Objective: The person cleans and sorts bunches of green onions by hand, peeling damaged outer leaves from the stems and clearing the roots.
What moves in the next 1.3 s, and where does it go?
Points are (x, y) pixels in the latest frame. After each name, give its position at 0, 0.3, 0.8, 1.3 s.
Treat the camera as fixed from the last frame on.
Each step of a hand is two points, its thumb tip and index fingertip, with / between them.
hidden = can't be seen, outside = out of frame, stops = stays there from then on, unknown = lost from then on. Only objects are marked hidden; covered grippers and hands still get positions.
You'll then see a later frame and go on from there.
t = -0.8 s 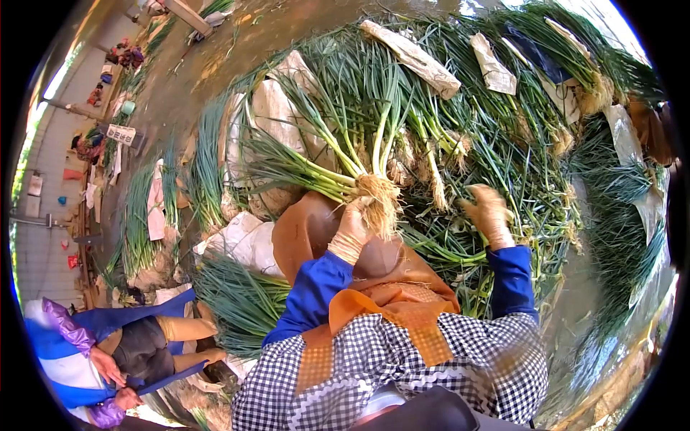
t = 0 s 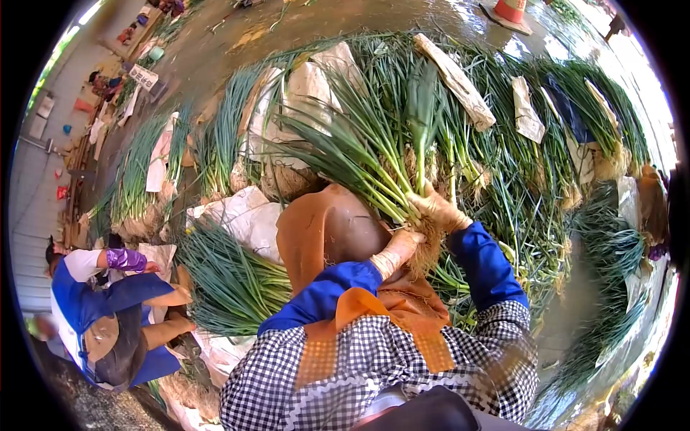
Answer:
bunch of green onions: (379, 170) (390, 163) (411, 168) (408, 165)
left hand: (423, 233)/(425, 229) (434, 247)/(426, 239) (425, 218)/(428, 219) (427, 224)/(430, 221)
right hand: (408, 198)/(411, 176) (415, 219)/(409, 200) (415, 226)/(429, 198) (416, 187)/(420, 175)

